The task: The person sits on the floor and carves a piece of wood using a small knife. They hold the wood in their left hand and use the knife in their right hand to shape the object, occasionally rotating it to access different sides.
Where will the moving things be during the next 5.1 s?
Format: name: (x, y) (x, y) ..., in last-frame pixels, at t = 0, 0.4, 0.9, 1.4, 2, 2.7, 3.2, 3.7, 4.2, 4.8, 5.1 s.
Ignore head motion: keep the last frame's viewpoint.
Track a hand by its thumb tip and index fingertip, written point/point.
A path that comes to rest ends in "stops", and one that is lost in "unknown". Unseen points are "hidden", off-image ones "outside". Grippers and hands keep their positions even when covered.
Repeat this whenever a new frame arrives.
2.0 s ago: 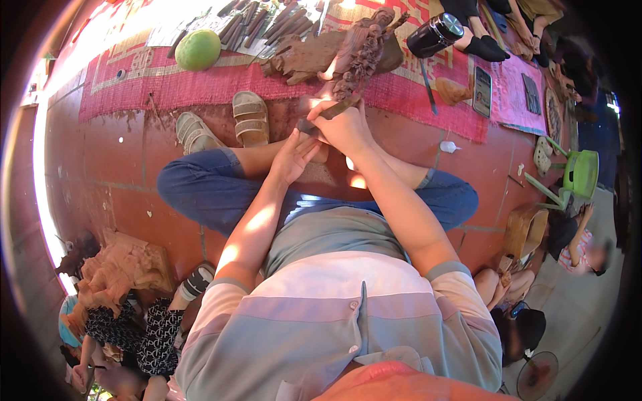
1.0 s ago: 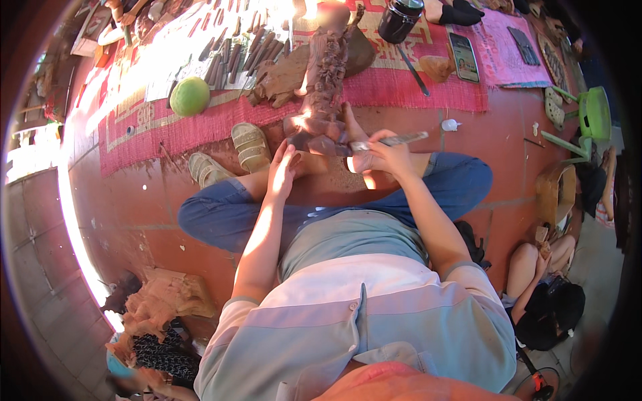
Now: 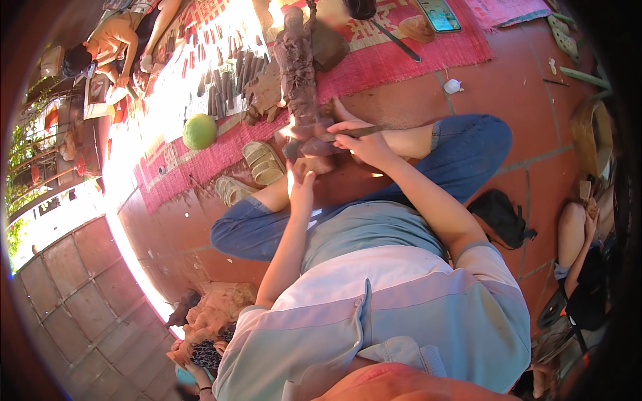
carved wooden statue: (301, 90) (303, 86) (302, 81) (300, 83) (302, 83) (302, 91) (301, 87) (291, 97) (283, 123) (298, 160) (307, 144)
flat steel carving knife: (351, 133) (327, 128) (325, 129) (324, 129) (355, 123) (405, 128) (402, 124) (401, 112) (338, 99) (359, 144) (359, 132)
left hand: (311, 173)/(286, 161) (343, 163)/(313, 137) (341, 168)/(310, 143) (340, 161)/(305, 141) (308, 154)/(294, 134) (307, 54)/(265, 53) (301, 51)/(286, 51) (291, 93)/(250, 80) (296, 141)/(253, 114) (322, 175)/(265, 138) (325, 161)/(271, 123)
right hand: (338, 137)/(334, 133) (311, 136)/(313, 132) (310, 137)/(310, 133) (307, 139)/(307, 140) (335, 135)/(334, 131) (391, 128)/(391, 122) (389, 126)/(390, 120) (398, 101)/(386, 108) (331, 82)/(307, 74) (359, 115)/(333, 106) (359, 109)/(332, 79)

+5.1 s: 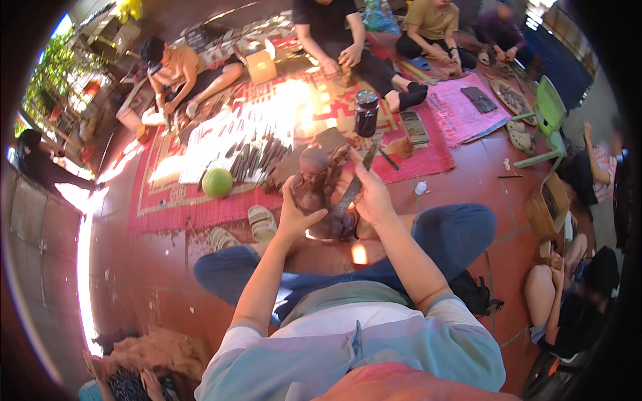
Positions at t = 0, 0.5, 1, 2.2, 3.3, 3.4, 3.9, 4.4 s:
carved wooden statue: (319, 190) (331, 172) (331, 166) (337, 169) (333, 158) (333, 168) (332, 163) (332, 160)
flat steel carving knife: (356, 181) (366, 173) (361, 169) (372, 178) (346, 109) (348, 113) (344, 109) (341, 105)
left hand: (325, 212)/(294, 177) (339, 197)/(315, 165) (337, 188)/(311, 161) (328, 150)/(331, 148) (331, 149)/(327, 143) (330, 158)/(327, 152) (330, 150)/(321, 152) (325, 147)/(319, 144)
right hand: (360, 163)/(347, 149) (367, 162)/(356, 151) (362, 154)/(353, 145) (374, 163)/(357, 164) (330, 137)/(328, 132) (330, 143)/(328, 138) (329, 142)/(327, 138) (326, 132)/(326, 128)

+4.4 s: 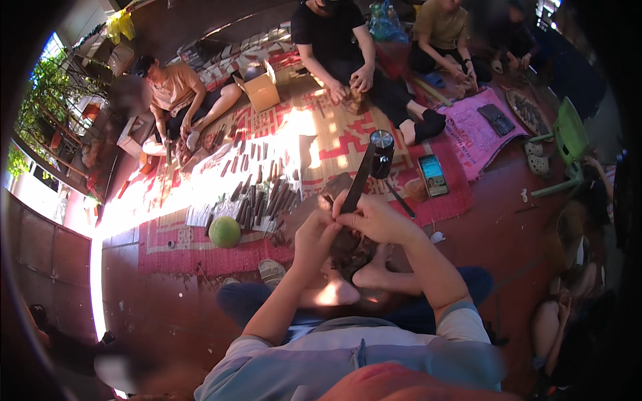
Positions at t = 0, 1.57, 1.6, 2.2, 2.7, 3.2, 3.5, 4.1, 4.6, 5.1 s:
carved wooden statue: (346, 247) (346, 245) (346, 244) (341, 243) (334, 242) (333, 243) (336, 243) (334, 249) (343, 244) (343, 241)
flat steel carving knife: (357, 186) (354, 180) (356, 176) (333, 164) (312, 177) (317, 186) (317, 182) (318, 181) (338, 173) (337, 170)
left hand: (338, 231)/(332, 228) (354, 255)/(340, 228) (355, 254)/(340, 227) (348, 251)/(333, 225) (347, 250)/(334, 224) (348, 245)/(334, 220) (350, 246)/(336, 225) (347, 255)/(334, 230) stops
right hand: (340, 223)/(339, 217) (339, 222)/(341, 215) (340, 218)/(343, 212) (329, 219)/(328, 211) (319, 231)/(317, 223) (322, 230)/(321, 222) (322, 229)/(323, 221) (323, 234)/(320, 225) (331, 222)/(327, 214) (332, 222)/(333, 215)

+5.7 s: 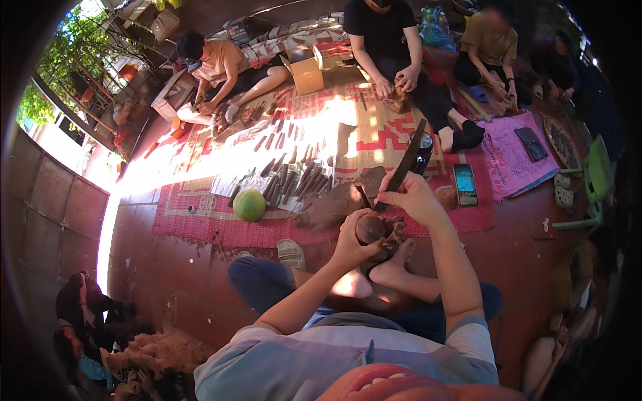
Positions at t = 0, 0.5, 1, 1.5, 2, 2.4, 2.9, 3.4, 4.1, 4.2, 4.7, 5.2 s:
flat steel carving knife: (402, 163) (411, 167) (412, 179) (423, 168) (405, 179) (416, 160) (412, 164) (410, 167) (408, 170) (399, 166) (399, 175) (394, 185)
right hand: (377, 196)/(380, 190) (375, 213)/(376, 204) (371, 221)/(373, 216) (384, 199)/(389, 194) (376, 209)/(378, 204) (375, 205)/(377, 200) (381, 200)/(384, 194) (374, 206)/(375, 199) (372, 210)/(372, 206) (370, 209)/(371, 205) (375, 220)/(377, 214) (379, 221)/(381, 217)

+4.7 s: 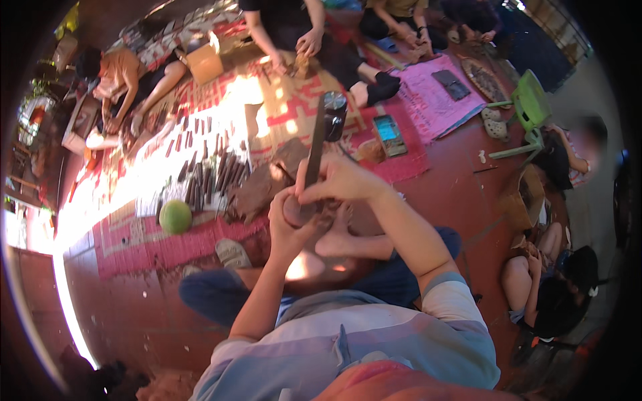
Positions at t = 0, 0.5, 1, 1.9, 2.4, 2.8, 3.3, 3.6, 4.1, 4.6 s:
carved wooden statue: (305, 211) (308, 212) (306, 209) (302, 199) (305, 210) (303, 219) (294, 218) stops
flat steel carving knife: (315, 148) (320, 157) (335, 144) (488, 184) (512, 191) (466, 186) (357, 197) (336, 166) (336, 172) (336, 172)
left hand: (317, 219)/(297, 192) (320, 219)/(298, 191) (316, 219)/(297, 192) (314, 195)/(298, 181) (305, 185)/(292, 165) (283, 203)/(299, 177) (285, 282)/(272, 280) (287, 293)/(274, 292) (301, 276)/(300, 264) (337, 220)/(291, 184)
right hand: (302, 200)/(302, 193) (306, 201)/(307, 196) (315, 181)/(317, 175) (471, 176)/(466, 170) (492, 184)/(484, 170) (441, 187)/(438, 184) (362, 219)/(363, 211) (342, 182)/(340, 177) (394, 221)/(386, 211) (402, 212)/(395, 199)

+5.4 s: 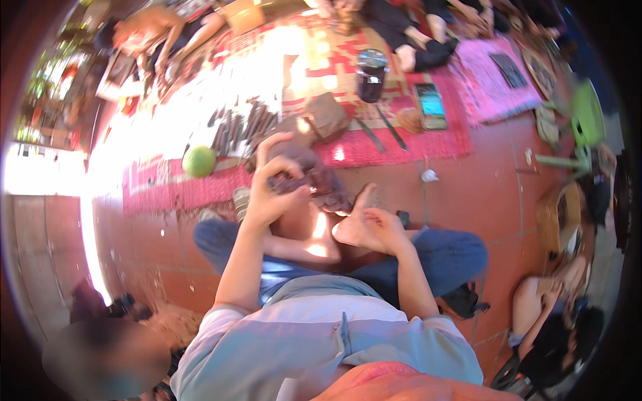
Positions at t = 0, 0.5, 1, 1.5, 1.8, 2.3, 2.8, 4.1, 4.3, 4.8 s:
carved wooden statue: (304, 176) (337, 179) (337, 166) (332, 167) (336, 163) (320, 158) (314, 158) (329, 157) (331, 161) (332, 168)
left hand: (307, 192)/(296, 179) (319, 231)/(309, 207) (280, 182)/(287, 150) (282, 177)/(270, 123) (293, 183)/(285, 131) (306, 200)/(299, 142) (313, 200)/(306, 144) (305, 194)/(296, 138) (301, 192)/(290, 131) (283, 180)/(272, 123)
right hand: (369, 223)/(365, 211) (362, 221)/(362, 211) (349, 214)/(348, 212) (374, 189)/(374, 194) (445, 108)/(455, 102) (417, 97)/(440, 80) (417, 98)/(437, 78) (378, 167)/(384, 146) (370, 217)/(368, 206) (461, 277)/(477, 260)

